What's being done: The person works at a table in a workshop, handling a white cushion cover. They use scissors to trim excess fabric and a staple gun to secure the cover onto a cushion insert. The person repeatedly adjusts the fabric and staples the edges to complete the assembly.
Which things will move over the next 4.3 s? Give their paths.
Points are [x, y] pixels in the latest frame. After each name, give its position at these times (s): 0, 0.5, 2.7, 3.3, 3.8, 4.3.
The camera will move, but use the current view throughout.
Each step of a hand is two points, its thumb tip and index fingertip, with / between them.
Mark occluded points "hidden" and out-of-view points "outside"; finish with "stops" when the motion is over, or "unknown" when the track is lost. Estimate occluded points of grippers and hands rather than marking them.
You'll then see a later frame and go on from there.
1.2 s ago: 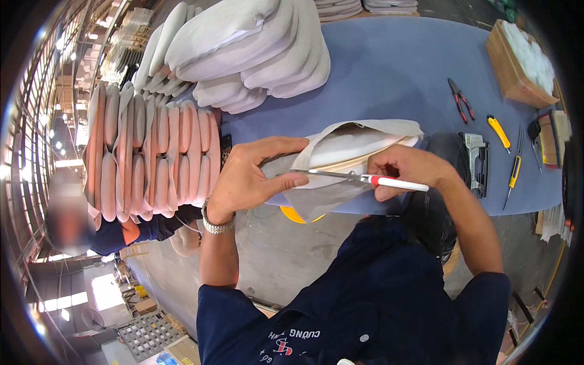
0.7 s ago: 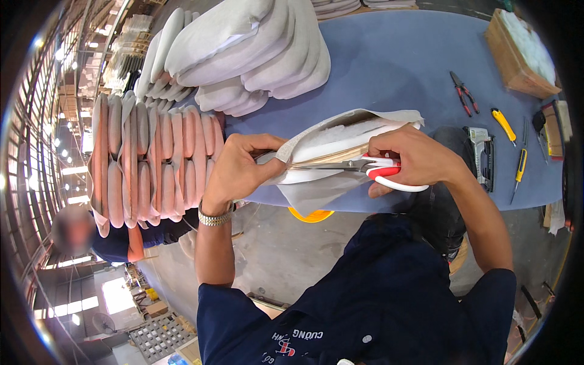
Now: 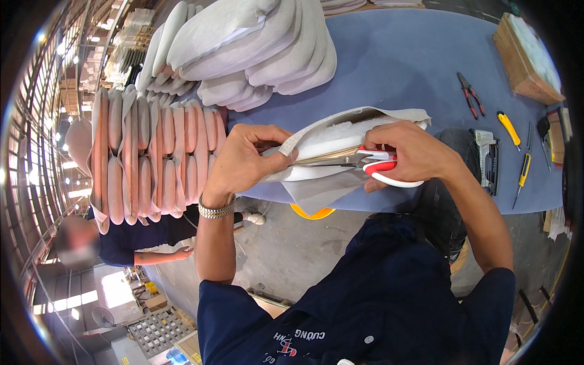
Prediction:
scissors with red and white handles: [361, 162] [362, 161] [368, 166] [372, 152] [491, 137] [496, 138]
cushion with light gray fabric cover: [341, 153] [340, 151] [345, 149] [353, 136] [333, 129] [320, 142]
left hand: [295, 156]/[297, 149] [298, 156]/[303, 145] [305, 117]/[292, 145] [282, 79]/[288, 105] [201, 100]/[255, 95] [205, 171]/[244, 120]
right hand: [368, 192]/[385, 157] [360, 195]/[382, 157] [360, 199]/[386, 161] [365, 187]/[384, 151] [492, 146]/[499, 145] [401, 134]/[390, 102]

